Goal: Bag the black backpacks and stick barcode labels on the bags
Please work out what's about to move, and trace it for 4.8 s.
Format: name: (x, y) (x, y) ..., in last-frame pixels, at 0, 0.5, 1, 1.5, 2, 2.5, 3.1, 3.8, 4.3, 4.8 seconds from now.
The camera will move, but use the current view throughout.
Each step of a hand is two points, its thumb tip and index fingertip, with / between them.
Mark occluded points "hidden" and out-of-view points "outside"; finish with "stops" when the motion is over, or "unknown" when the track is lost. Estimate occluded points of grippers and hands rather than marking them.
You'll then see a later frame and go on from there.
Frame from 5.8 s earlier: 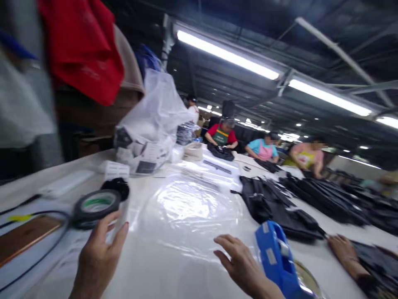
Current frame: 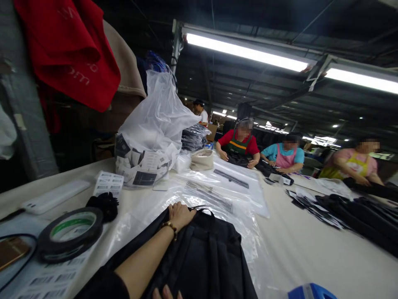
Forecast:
black backpack: (187, 262) (193, 255) (193, 255) (193, 255) (188, 270) (185, 278) (181, 278) (184, 281) (183, 269) (187, 270)
black and white hang tag: hidden (198, 194) (200, 193) (202, 194) (209, 210) (214, 236) (198, 252) (192, 250) stops
left hand: (195, 210)/(186, 210) (195, 199)/(192, 201) (194, 194)/(198, 199) (200, 201)/(201, 206) (193, 215)/(200, 209) (194, 220)/(202, 213) (194, 220)/(201, 212) (197, 219)/(201, 212) (197, 219)/(198, 215) (213, 208)/(207, 210)

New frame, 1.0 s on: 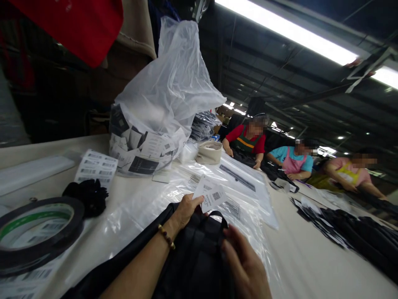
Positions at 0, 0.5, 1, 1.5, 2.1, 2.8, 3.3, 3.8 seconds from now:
black backpack: (187, 266) (187, 266) (185, 284) (181, 292) (176, 291) (180, 294) (178, 277) (182, 277)
black and white hang tag: (210, 194) (214, 197) (223, 221) (228, 258) (204, 272) (196, 266) stops
left hand: (204, 196)/(207, 201) (212, 207)/(211, 213) (202, 224)/(210, 216) (203, 230)/(211, 221) (202, 230)/(210, 219) (205, 229)/(209, 219) (204, 228)/(204, 220) (223, 214)/(215, 215)
right hand: (228, 229)/(226, 217) (217, 196)/(219, 194) (227, 225)/(224, 222) (235, 258)/(231, 256) (218, 298)/(197, 268) outside/(214, 294) outside outside

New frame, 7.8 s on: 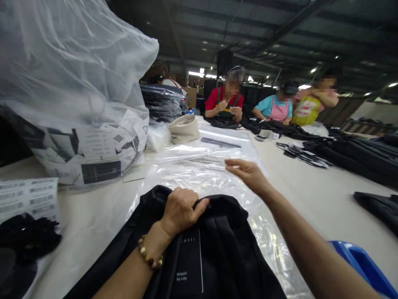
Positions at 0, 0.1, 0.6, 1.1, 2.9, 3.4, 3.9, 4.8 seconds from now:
black backpack: (193, 262) (193, 256) (191, 244) (189, 258) stops
clear plastic bag: (199, 176) (199, 176) (195, 173) (199, 172) (215, 178) (195, 171) (195, 171) (187, 234)
left hand: (206, 199)/(195, 207) (207, 204)/(196, 212) (208, 199)/(198, 208) (191, 180)/(194, 170) (208, 175)/(205, 171) unknown
right hand: (222, 176)/(221, 170) (216, 190)/(215, 182) (216, 170)/(219, 178) (209, 171)/(213, 175) (247, 179)/(241, 180) (263, 183)/(259, 187) (256, 171)/(262, 175) (290, 276)/outside

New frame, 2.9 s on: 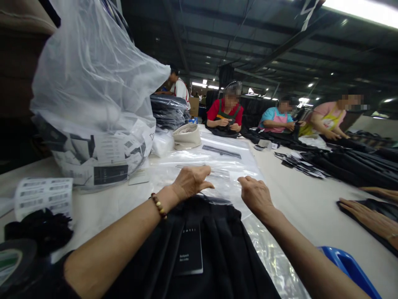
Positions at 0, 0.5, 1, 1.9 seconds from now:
clear plastic bag: (215, 183) (196, 176) (197, 176) (190, 229)
right hand: (244, 185)/(239, 186) (259, 190)/(256, 193) (252, 178)/(258, 182) (280, 273)/outside

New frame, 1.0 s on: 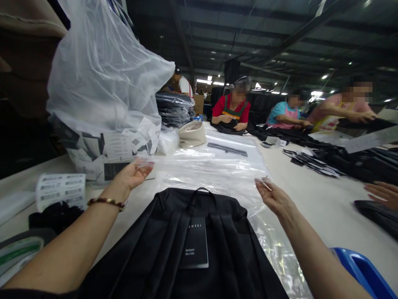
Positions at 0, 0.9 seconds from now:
clear plastic bag: (202, 173) (195, 225)
left hand: (140, 160)/(148, 158) (116, 223)/(131, 234)
right hand: (259, 175)/(265, 180) (288, 272)/outside

